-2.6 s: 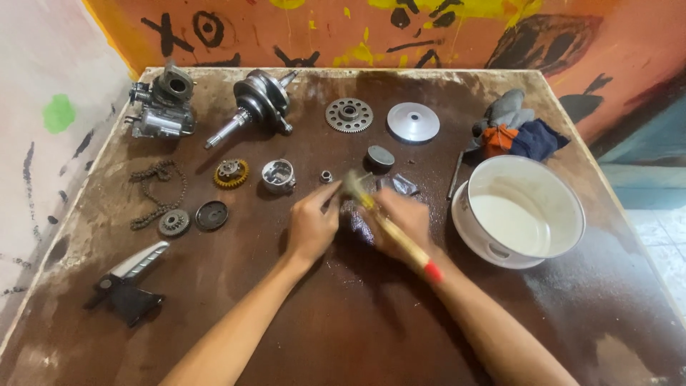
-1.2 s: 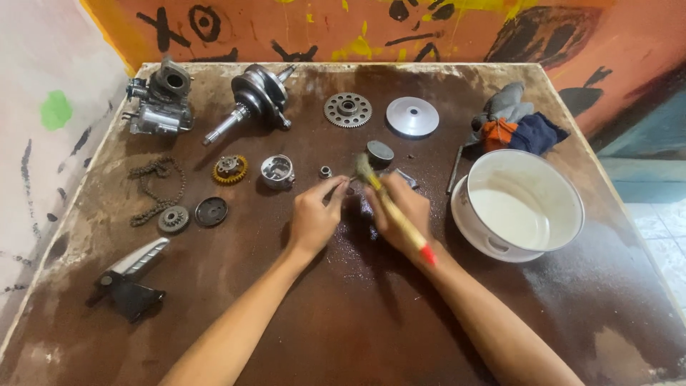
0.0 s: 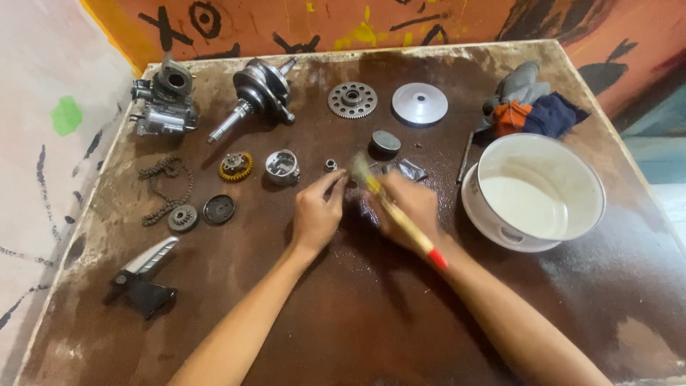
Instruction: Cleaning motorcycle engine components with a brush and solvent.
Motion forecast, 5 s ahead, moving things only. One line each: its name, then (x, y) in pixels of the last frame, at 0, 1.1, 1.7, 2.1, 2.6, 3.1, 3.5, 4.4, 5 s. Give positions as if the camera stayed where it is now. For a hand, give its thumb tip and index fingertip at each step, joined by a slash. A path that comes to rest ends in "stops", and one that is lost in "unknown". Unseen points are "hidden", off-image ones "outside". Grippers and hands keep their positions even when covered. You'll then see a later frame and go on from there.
wooden paintbrush with red tip: (398, 216) (407, 203) (399, 225) (403, 221) (404, 221) (403, 213) (387, 234) (414, 144) (496, 159)
short thin metal pin: (343, 179) (350, 177) (335, 172) hidden hidden hidden (351, 176) (274, 182) (320, 175)
left hand: (344, 183)/(345, 173) (349, 182)/(348, 173) (336, 177)/(342, 167) (345, 182)/(356, 162) (347, 191)/(353, 181) (346, 186)/(352, 176) (344, 187)/(352, 175) (273, 190)/(279, 208) (316, 189)/(323, 181)
right hand: (365, 188)/(375, 185) (369, 189)/(381, 189) (366, 200)/(372, 198) (366, 199)/(372, 196) (370, 196)/(375, 193) (365, 195)/(371, 192) (359, 201)/(371, 197) (409, 156)/(405, 149) (440, 142)/(438, 128)

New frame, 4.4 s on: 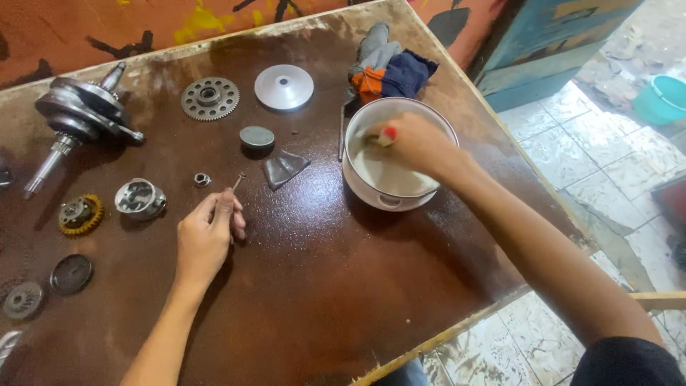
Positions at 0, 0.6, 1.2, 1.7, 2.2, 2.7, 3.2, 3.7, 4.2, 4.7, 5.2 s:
wooden paintbrush with red tip: (378, 136) (456, 148) (366, 218) (363, 210) (361, 207) (361, 217) (359, 227) (369, 215) (365, 219) (354, 237) (353, 236)
short thin metal pin: (235, 187) (285, 175) hidden hidden hidden hidden (327, 181) stops
left hand: (233, 195)/(243, 213) (281, 190)/(288, 181) (304, 196)/(313, 183) (308, 190)/(312, 183) (308, 187)/(318, 187) (307, 195)/(315, 188) (306, 199)/(317, 195) (313, 191)/(320, 191) (312, 191)/(321, 183) stops
right hand: (375, 149)/(370, 142) (400, 133)/(398, 119) (335, 219)/(316, 205) (325, 214)/(315, 193) (326, 212)/(317, 193) (321, 215)/(312, 201) (325, 211)/(318, 194) (339, 194)/(334, 174) (332, 215)/(324, 194) (331, 216)/(329, 204) (346, 204)/(336, 190)

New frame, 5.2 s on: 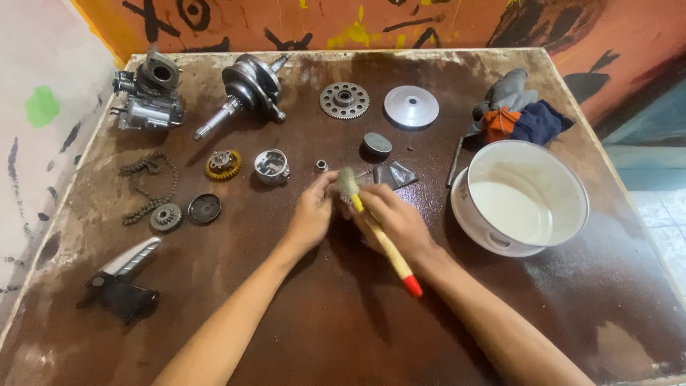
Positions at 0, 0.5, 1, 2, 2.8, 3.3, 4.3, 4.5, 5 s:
wooden paintbrush with red tip: (378, 234) (379, 230) (383, 229) (384, 241) (390, 229) (386, 233) (393, 221) (401, 204) (402, 201)
short thin metal pin: (359, 176) (354, 173) (349, 171) (356, 173) (338, 184) (353, 174) (339, 183) (345, 178) (345, 178)
left hand: (339, 189)/(348, 176) (332, 195)/(344, 170) (346, 203)/(353, 187) (331, 206)/(344, 176) (334, 193)/(341, 179) (338, 188)/(344, 170) (338, 184)/(340, 170) (345, 183)/(345, 173) (345, 188)/(349, 179)
right hand: (374, 202)/(366, 187) (362, 203)/(361, 184) (361, 202)/(364, 183) (363, 207)/(363, 192) (361, 206)/(357, 191) (359, 209)/(357, 193) (370, 186)/(372, 177) (372, 185)/(374, 173) (372, 183)/(372, 170)

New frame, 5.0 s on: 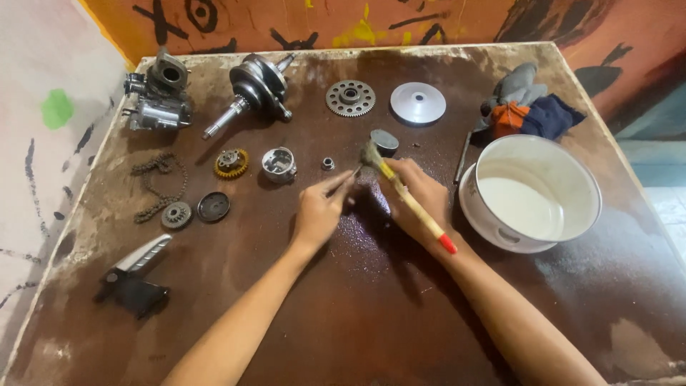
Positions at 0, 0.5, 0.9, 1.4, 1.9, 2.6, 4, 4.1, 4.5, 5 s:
wooden paintbrush with red tip: (407, 198) (401, 210) (403, 209) (402, 207) (405, 201) (400, 215) (404, 199) (395, 220) (402, 205) (398, 212)
short thin metal pin: (350, 176) (341, 183) (348, 181) (348, 180) (352, 177) (341, 189) (350, 179) (341, 185) (347, 180) (350, 178)
right hand: (376, 180)/(377, 167) (364, 195)/(367, 184) (375, 182)/(380, 171) (372, 185)/(378, 172) (376, 182)/(381, 171) (366, 204)/(369, 188) (372, 189)/(372, 172) (370, 189)/(372, 175) (365, 196)/(371, 183) (361, 204)/(365, 188)

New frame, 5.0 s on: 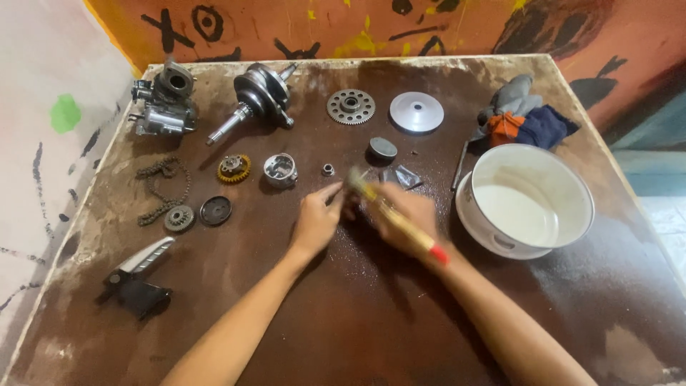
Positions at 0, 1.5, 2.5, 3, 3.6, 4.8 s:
wooden paintbrush with red tip: (397, 218) (392, 228) (404, 207) (408, 202) (403, 204) (387, 227)
short thin metal pin: (349, 184) (341, 198) (348, 189) (350, 187) (352, 187) (327, 197)
right hand: (360, 209)/(364, 194) (370, 200)/(373, 181) (378, 186)/(382, 168) (374, 191)/(377, 174) (374, 186)/(378, 168) (355, 205)/(358, 187)

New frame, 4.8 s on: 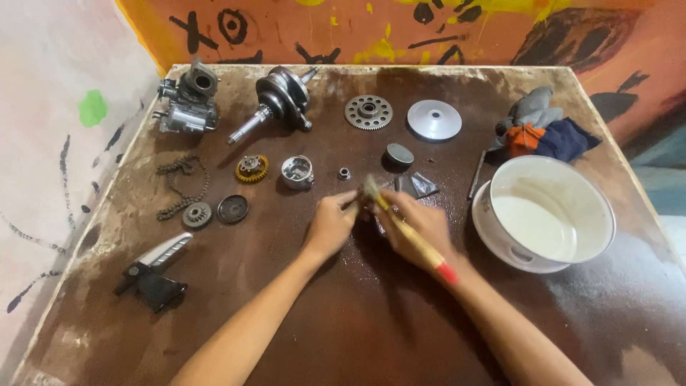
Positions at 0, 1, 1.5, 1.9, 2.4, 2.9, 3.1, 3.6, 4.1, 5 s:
wooden paintbrush with red tip: (408, 232) (406, 226) (447, 192) (454, 148) (406, 175) (442, 166) (507, 170) (403, 221) (403, 243) (424, 219)
short thin metal pin: (355, 199) (359, 196) (345, 169) (357, 159) (374, 146) stops
long metal rod: (476, 175) (476, 175) (476, 175) (476, 175) (416, 168) (362, 161) (359, 159) (370, 180) (372, 189) (374, 194)
left hand: (361, 202)/(365, 190) (361, 197)/(365, 189) (333, 175)/(336, 170) (293, 171)/(296, 143) (360, 135)/(360, 111) (368, 168)/(358, 157) (369, 157)/(365, 166) (358, 205)/(370, 182) (353, 199)/(366, 192) (362, 206)/(369, 200)
right hand: (376, 209)/(381, 190) (379, 198)/(384, 186) (401, 179)/(411, 173) (421, 149)/(430, 147) (400, 179)/(419, 181) (411, 190)/(411, 181) (455, 138)/(455, 140) (373, 202)/(378, 189) (374, 225)/(366, 213) (393, 192)/(398, 176)

